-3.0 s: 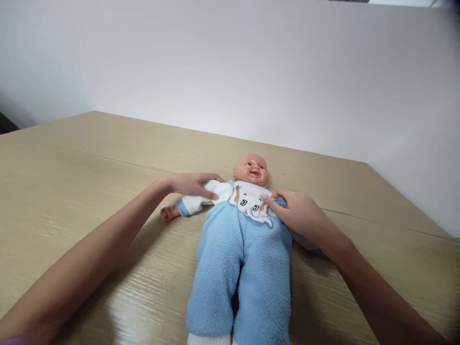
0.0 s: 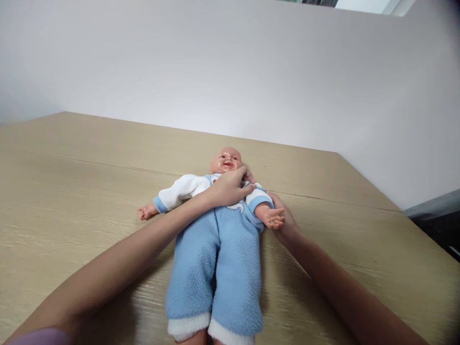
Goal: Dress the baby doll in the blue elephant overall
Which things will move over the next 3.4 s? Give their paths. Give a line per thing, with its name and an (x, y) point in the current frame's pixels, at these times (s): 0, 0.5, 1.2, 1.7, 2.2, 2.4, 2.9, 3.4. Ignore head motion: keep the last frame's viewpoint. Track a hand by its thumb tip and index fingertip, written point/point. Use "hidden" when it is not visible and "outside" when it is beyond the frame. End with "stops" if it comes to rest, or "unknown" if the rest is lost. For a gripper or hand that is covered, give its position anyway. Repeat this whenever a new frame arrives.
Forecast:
left hand: (254, 185)/(252, 183) (246, 182)/(250, 178) (248, 185)/(252, 184) (249, 187)/(253, 183) (267, 196)/(263, 195) (268, 203)/(260, 201) (265, 202)/(256, 205) (265, 203)/(259, 201)

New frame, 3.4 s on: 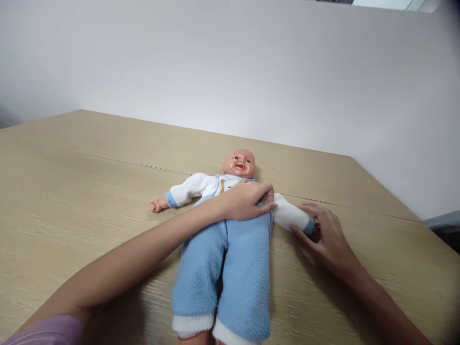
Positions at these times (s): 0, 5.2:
right hand: (294, 227)/(299, 209) (241, 237)/(247, 239)

